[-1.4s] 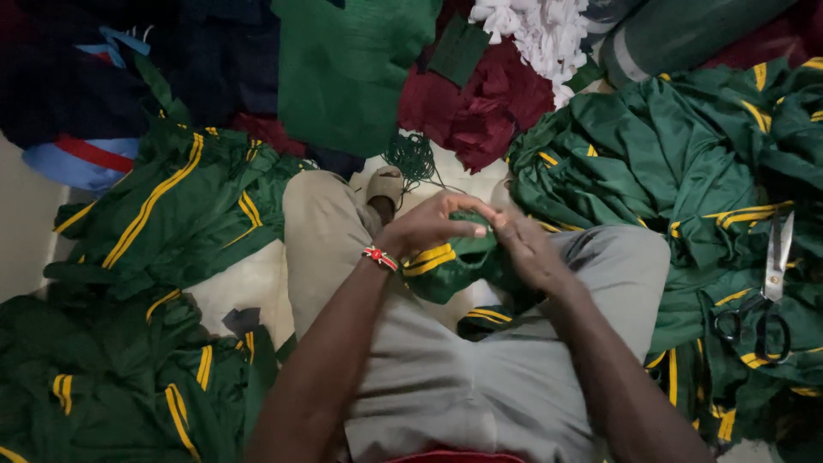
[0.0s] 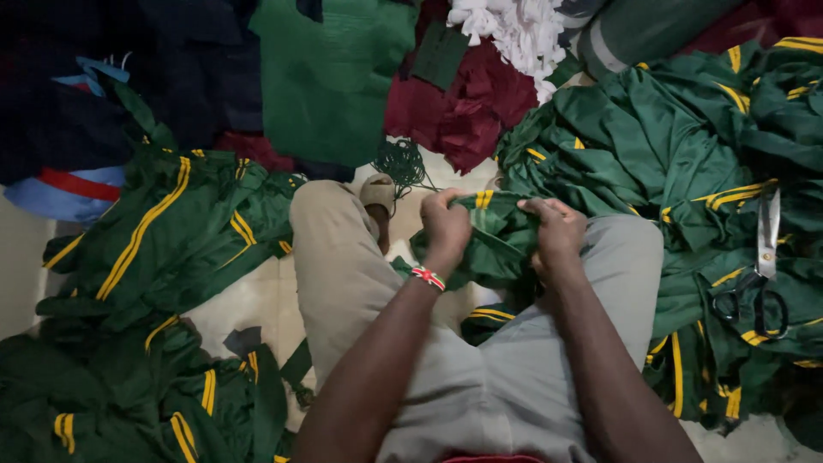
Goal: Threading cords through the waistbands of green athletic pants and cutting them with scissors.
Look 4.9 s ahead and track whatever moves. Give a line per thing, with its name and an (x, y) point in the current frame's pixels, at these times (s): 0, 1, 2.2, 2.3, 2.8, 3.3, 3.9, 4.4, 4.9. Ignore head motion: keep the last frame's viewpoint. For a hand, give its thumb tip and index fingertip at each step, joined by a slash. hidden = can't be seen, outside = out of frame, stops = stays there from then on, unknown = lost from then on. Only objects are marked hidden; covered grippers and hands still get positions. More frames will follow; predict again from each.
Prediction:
green athletic pants with yellow stripes: (495, 238) (488, 231) (486, 236) (486, 244) (494, 250) (502, 242) (503, 224) (499, 221) (488, 243)
left hand: (462, 212)/(476, 200) (466, 184)/(451, 197) (486, 214)/(483, 211) (489, 215)/(484, 213) (501, 233)/(499, 231) (512, 208)/(505, 221) (481, 205)/(473, 240) (488, 188)/(486, 182) (489, 205)/(493, 199)
right hand: (522, 200)/(529, 204) (543, 197)/(539, 204) (513, 204)/(513, 196) (495, 210)/(502, 197) (525, 208)/(526, 215) (549, 196)/(535, 215) (594, 187)/(585, 179) (529, 163)/(524, 173) (503, 198)/(504, 192)

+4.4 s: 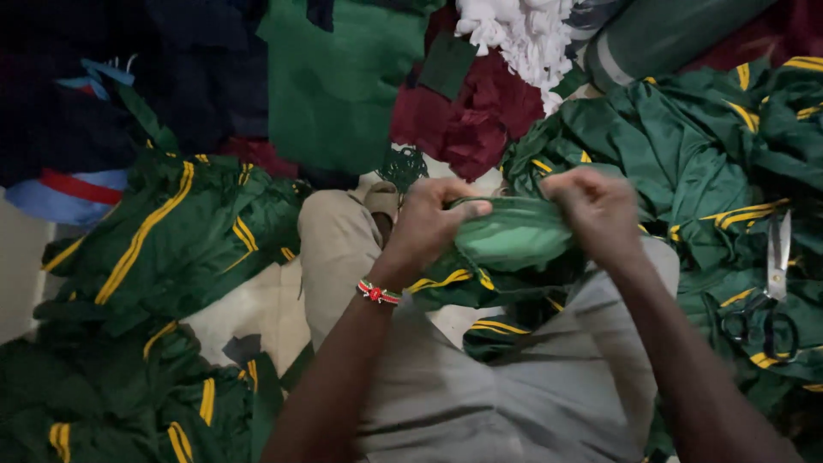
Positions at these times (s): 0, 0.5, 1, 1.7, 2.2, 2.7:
green athletic pants with yellow stripes: (508, 242) (495, 261) (490, 257) (493, 265) (494, 281) (506, 251)
left hand: (498, 209)/(496, 203) (497, 223)/(501, 217) (460, 215)/(473, 209) (462, 227)/(475, 220) (509, 242)/(508, 247) (485, 202)/(465, 214)
right hand: (540, 184)/(534, 194) (511, 217)/(512, 210) (525, 229)/(530, 219) (532, 223)/(536, 226) (513, 225)/(522, 238) (565, 210)/(560, 216)

